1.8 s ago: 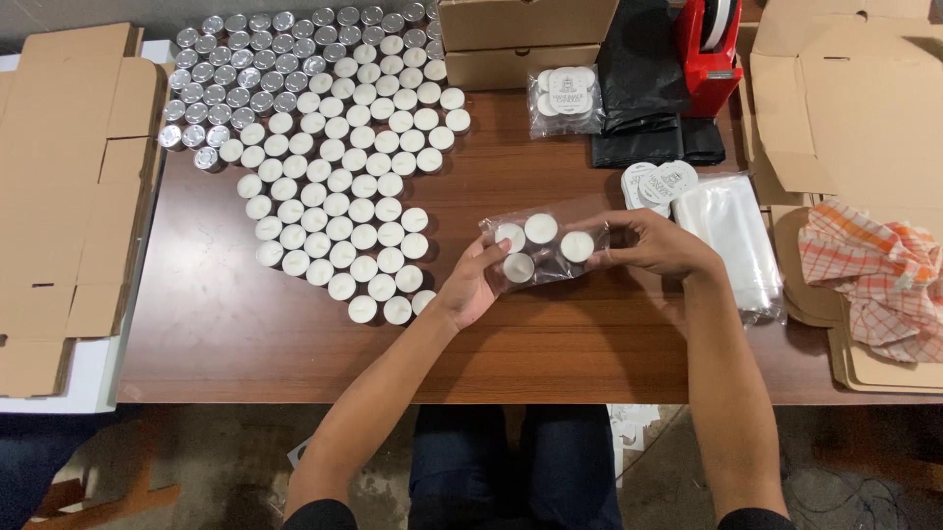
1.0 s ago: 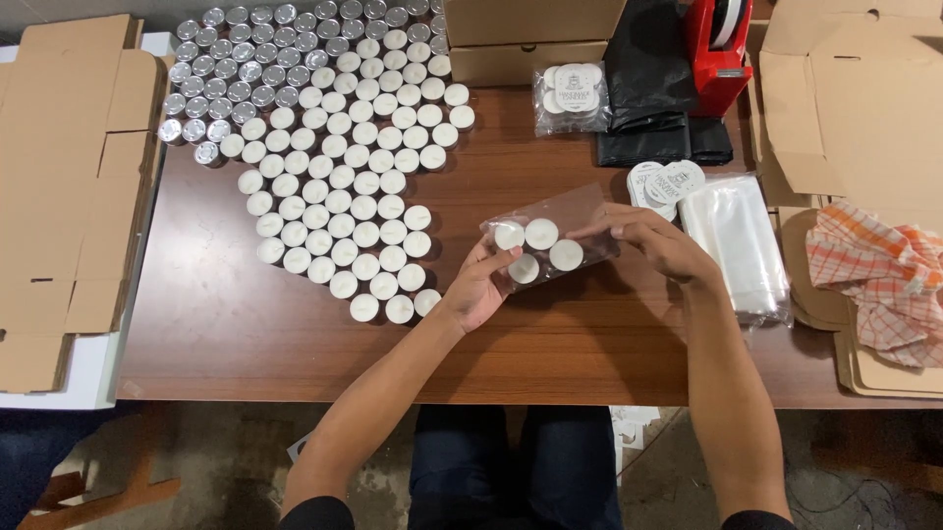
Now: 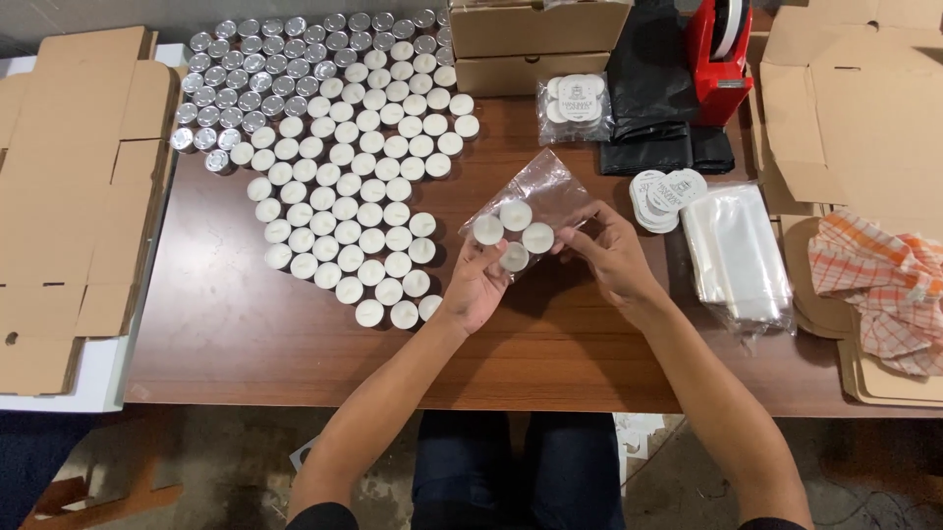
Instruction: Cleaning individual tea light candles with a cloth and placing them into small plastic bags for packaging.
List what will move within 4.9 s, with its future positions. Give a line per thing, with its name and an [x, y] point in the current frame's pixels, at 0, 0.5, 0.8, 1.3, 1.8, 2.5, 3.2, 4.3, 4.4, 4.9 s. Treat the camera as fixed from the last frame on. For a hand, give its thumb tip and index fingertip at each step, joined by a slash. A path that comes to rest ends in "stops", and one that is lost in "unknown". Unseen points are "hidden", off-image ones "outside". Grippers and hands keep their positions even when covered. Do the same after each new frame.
clear plastic bag of four tea lights: [523, 221] [556, 232] [551, 235] [545, 235] [544, 231] [545, 240] [555, 241] stops
white oval printed label: [679, 188] [679, 188] [679, 188] [679, 188] [679, 188] [679, 188] [679, 188] [654, 164] [624, 169] [553, 231]
left hand: [503, 243]/[498, 223] [532, 246]/[526, 218] [525, 239]/[531, 223] [526, 245]/[526, 227] [525, 244]/[527, 234] [523, 244]/[527, 227] [536, 240]/[551, 220] [532, 247]/[551, 229] stops
right hand: [568, 233]/[572, 219] [589, 214]/[591, 206] [580, 218]/[583, 209] [574, 220]/[577, 208] [573, 227]/[571, 215] [574, 231]/[575, 227] [593, 224]/[586, 227] [685, 156]/[692, 142] [652, 163]/[655, 146] [574, 207]/[570, 203]

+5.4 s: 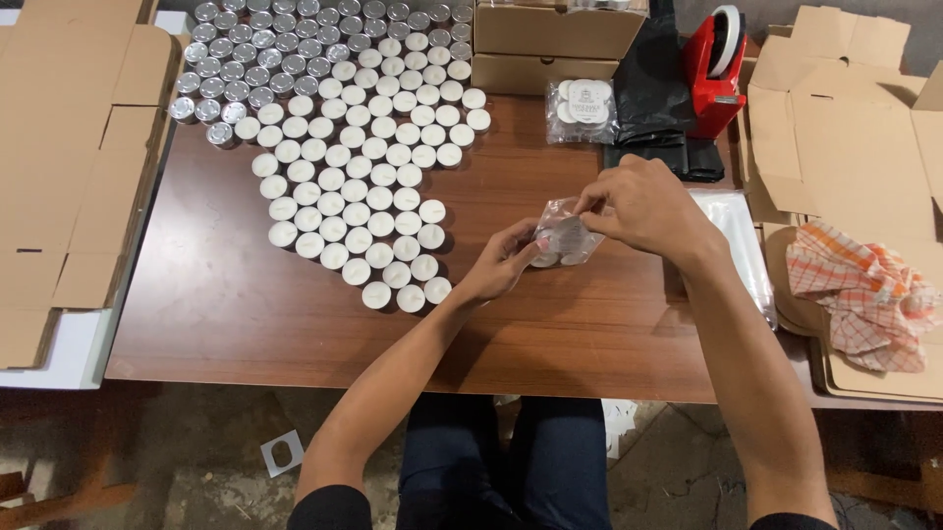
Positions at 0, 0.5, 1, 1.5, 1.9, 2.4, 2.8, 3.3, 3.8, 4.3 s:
clear plastic bag of four tea lights: [563, 238] [557, 243] [555, 246] [557, 244] [565, 236] [567, 242] [569, 247] [574, 249] [579, 253] [584, 254]
white oval printed label: [566, 233] [558, 247] [558, 253] [558, 253] [563, 251] [564, 257] [566, 259] [571, 260] [576, 262] [580, 265]
left hand: [546, 244]/[562, 224] [549, 244]/[564, 227] [548, 247]/[563, 229] [548, 247]/[564, 230] [541, 240]/[559, 227] [541, 244]/[562, 235] [543, 246]/[560, 235] [542, 247]/[543, 240] [545, 247]/[549, 240] [548, 255]/[549, 250]
right hand: [580, 217]/[584, 215] [576, 235]/[580, 232] [572, 231]/[583, 221] [574, 242]/[579, 231] [622, 222]/[620, 188] [612, 249]/[611, 230] [600, 249]/[601, 242] [607, 245]/[607, 242] [609, 248]/[610, 245] [616, 246]/[614, 250]

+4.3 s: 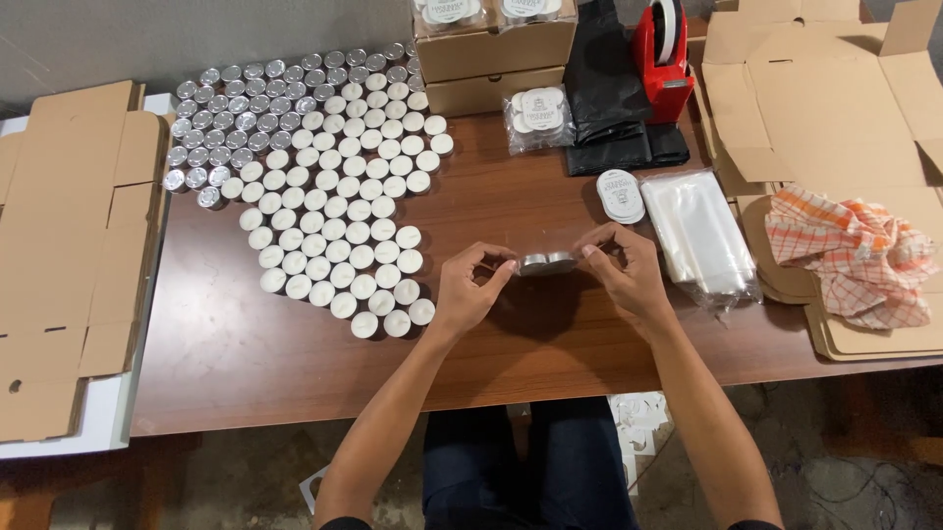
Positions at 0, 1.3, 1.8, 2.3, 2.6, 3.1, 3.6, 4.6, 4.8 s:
clear plastic bag of four tea lights: [547, 259] [553, 264] [557, 267] [560, 269] [558, 268] [551, 276] [556, 278] [534, 225] [539, 229]
white oval printed label: [548, 269] [554, 276] [558, 278] [561, 280] [559, 285] [553, 291] [556, 286] [539, 225] [546, 229]
left hand: [514, 265]/[514, 260] [522, 267]/[521, 260] [522, 272]/[522, 267] [526, 278]/[528, 271] [522, 278]/[526, 279] [517, 282]/[519, 287] [531, 285]/[540, 266] [504, 216]/[505, 209] [518, 228]/[504, 201]
right hand: [575, 247]/[574, 251] [578, 264]/[580, 256] [582, 265]/[590, 266] [586, 267]/[595, 257] [599, 258]/[606, 253] [583, 272]/[578, 266] [570, 288]/[579, 272] [555, 218]/[555, 221] [557, 220]/[560, 221]

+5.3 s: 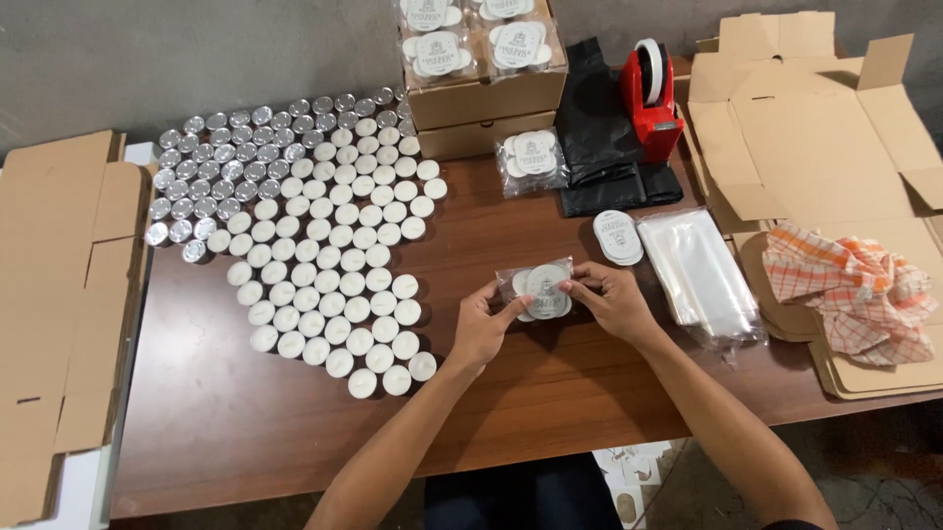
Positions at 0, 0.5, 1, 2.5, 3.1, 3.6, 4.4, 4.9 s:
clear plastic bag of four tea lights: [538, 290] [529, 287] [530, 284] [528, 281] [528, 281] [530, 283] [556, 300] [559, 309]
strip of clear adhesive tape: hidden hidden [664, 119] [665, 128] [663, 135] [661, 141] [606, 233] [568, 291]
left hand: [538, 300]/[529, 280] [525, 294]/[516, 278] [524, 293]/[517, 283] [525, 290]/[514, 276] [525, 289]/[513, 276] [526, 292]/[516, 279] [534, 314]/[539, 302] [540, 320]/[558, 317]
right hand: [560, 284]/[558, 281] [618, 221]/[618, 222] [673, 113]/[666, 125] [672, 133]/[666, 141] [666, 141]/[662, 145] [664, 138]/[659, 144] [640, 197]/[606, 221] [588, 272]/[561, 296]

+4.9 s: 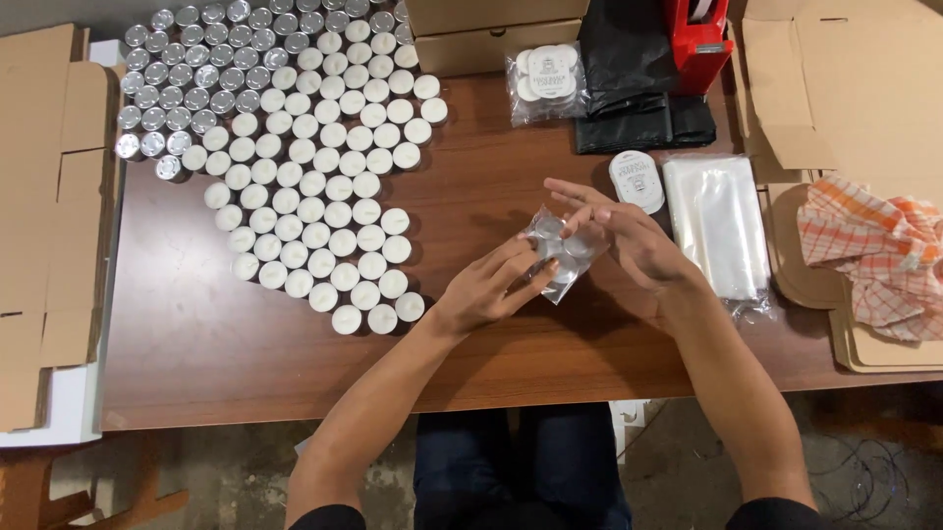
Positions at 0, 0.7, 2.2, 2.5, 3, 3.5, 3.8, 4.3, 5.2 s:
clear plastic bag of four tea lights: [558, 253] [554, 258] [577, 125] [547, 61] [541, 64] stops
white oval printed label: hidden hidden [589, 122] [555, 57] [551, 58] [542, 64] [548, 61] stops
strip of clear adhesive tape: [572, 233] [556, 246] hidden hidden hidden hidden hidden hidden hidden
left hand: [537, 263]/[556, 262] [547, 270]/[552, 273] [514, 234]/[525, 219] [516, 239]/[530, 240] stops
right hand: [596, 213]/[563, 238] [555, 251]/[549, 243] [590, 123]/[609, 92] [567, 51]/[588, 35] [540, 63]/[575, 41] [515, 100]/[549, 54] [529, 86]/[553, 54] [522, 93]/[550, 57] [530, 81]/[550, 50]

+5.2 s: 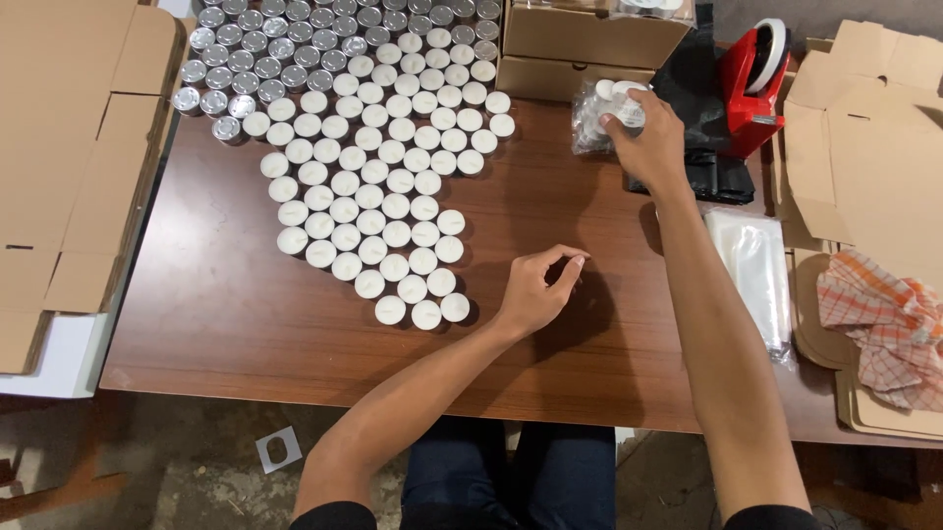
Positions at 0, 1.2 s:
right hand: [605, 117]/[626, 93] [633, 142]/[667, 108]

